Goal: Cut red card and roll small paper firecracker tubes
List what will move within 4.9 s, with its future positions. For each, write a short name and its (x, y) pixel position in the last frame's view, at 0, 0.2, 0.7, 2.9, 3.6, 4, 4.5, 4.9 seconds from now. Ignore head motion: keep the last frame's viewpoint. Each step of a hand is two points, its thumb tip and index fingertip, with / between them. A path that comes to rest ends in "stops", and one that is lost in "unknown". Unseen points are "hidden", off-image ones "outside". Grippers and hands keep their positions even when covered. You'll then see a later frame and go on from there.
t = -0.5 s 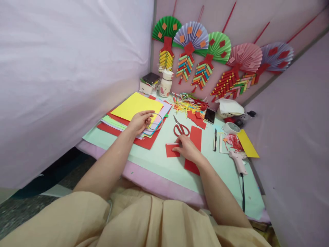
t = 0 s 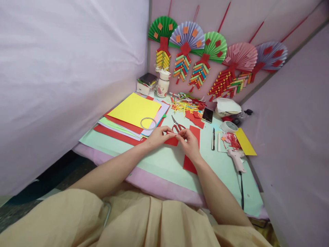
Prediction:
small red card piece: (172, 140) (172, 140) (172, 139) (179, 135) (178, 136) (178, 139) stops
left hand: (175, 134)/(173, 134) (174, 135)/(173, 137) (170, 133)/(173, 136) (175, 127)/(177, 119) (177, 131)/(178, 132) (179, 133)/(178, 136) (178, 134)/(175, 137) (178, 135)/(175, 138)
right hand: (177, 135)/(179, 136) (176, 136)/(177, 137) (180, 135)/(176, 135) (186, 128)/(183, 130) (183, 130)/(182, 127) (181, 131)/(179, 131) stops

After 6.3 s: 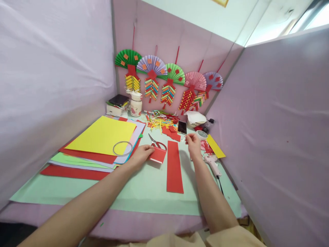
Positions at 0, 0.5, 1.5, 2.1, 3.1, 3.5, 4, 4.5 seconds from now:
thin yellow paper strip: hidden hidden (162, 127) (159, 147) (160, 152) stops
left hand: (155, 150)/(155, 151) (156, 150)/(155, 151) (153, 151)/(154, 151) (155, 153)/(155, 151) (157, 154)/(159, 154) (157, 155)/(160, 154) stops
right hand: (188, 135)/(187, 136) (204, 131)/(202, 132) (162, 117)/(163, 119) (163, 148)/(163, 150) (162, 151)/(161, 155) stops

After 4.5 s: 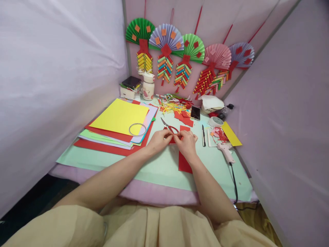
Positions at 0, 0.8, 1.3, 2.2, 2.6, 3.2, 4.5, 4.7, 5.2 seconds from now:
left hand: (171, 136)/(174, 137) (169, 131)/(170, 133) (170, 131)/(171, 134) (169, 135)/(171, 129) (170, 134)/(171, 130) (172, 135)/(174, 137) (174, 137)/(176, 137) (173, 136)/(175, 137) (173, 134)/(173, 134)
right hand: (175, 135)/(175, 138) (183, 132)/(183, 134) (183, 131)/(184, 134) (178, 133)/(182, 134) (180, 132)/(184, 133) (178, 136)/(180, 134) (178, 135)/(179, 137) (181, 133)/(180, 135) (179, 132)/(177, 133)

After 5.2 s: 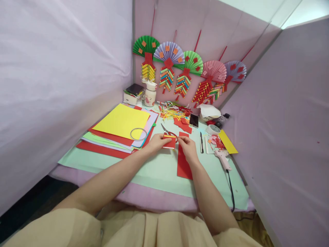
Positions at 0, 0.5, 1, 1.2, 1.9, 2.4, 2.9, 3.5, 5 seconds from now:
small red card piece: (170, 142) (172, 144) (170, 133) (174, 134) (171, 149) (171, 148) (171, 147) (170, 146) (171, 150)
thin yellow paper strip: (169, 137) (173, 138) (169, 127) (173, 129) (170, 152) stops
left hand: (173, 140)/(173, 140) (172, 138)/(170, 141) (166, 128)/(167, 130) (170, 132)/(171, 134) (173, 140)/(172, 142) (173, 140)/(173, 142) (170, 139)/(172, 142) (169, 137)/(170, 139) (172, 142)/(173, 142)

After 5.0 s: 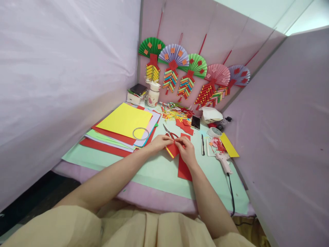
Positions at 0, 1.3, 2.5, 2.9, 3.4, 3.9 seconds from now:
small red card piece: (173, 150) (172, 150) (172, 151) (172, 147) (172, 144) (167, 131)
thin yellow paper strip: (170, 152) (169, 152) (168, 153) (169, 151) (169, 149) (168, 136)
left hand: (174, 142)/(175, 143) (173, 142)/(175, 143) (174, 144)/(175, 145) (170, 141)/(171, 143) (169, 139)/(170, 140) (163, 131)/(162, 129)
right hand: (177, 141)/(175, 141) (176, 142)/(175, 142) (176, 143)/(175, 144) (185, 139)/(184, 141) (222, 140)/(222, 137) (174, 143)/(173, 144)

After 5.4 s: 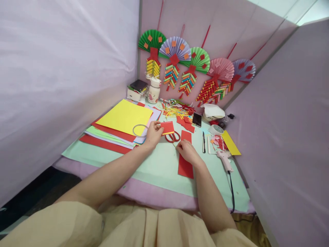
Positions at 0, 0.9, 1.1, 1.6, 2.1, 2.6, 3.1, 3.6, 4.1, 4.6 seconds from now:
small red card piece: (168, 128) (171, 139) (172, 139) (174, 140) (174, 141) (174, 141) (174, 142) (174, 142) (175, 142) (173, 139)
thin yellow paper strip: (168, 133) (170, 143) (171, 143) (174, 144) (173, 145) (173, 146) (173, 146) (173, 146) (172, 145) (171, 144)
short yellow paper strip: (175, 145) (173, 135) (174, 136) (175, 136) (175, 136) (175, 137) (175, 137) (176, 137) (177, 138) (175, 134)
left hand: (163, 128)/(161, 123) (170, 131)/(167, 139) (170, 133)/(170, 137) (173, 136)/(175, 139) (172, 139)/(174, 137) (173, 139)/(175, 139) (173, 139)/(175, 139) (173, 140)/(176, 139) (175, 139)/(176, 141) (171, 133)/(171, 135)
right hand: (179, 147)/(178, 149) (179, 140)/(177, 142) (177, 140)/(177, 140) (178, 137)/(177, 139) (177, 137)/(176, 138) (177, 137)/(177, 139) (178, 137)/(178, 139) (178, 138)/(178, 140) (177, 138)/(178, 140) (180, 137)/(180, 139)

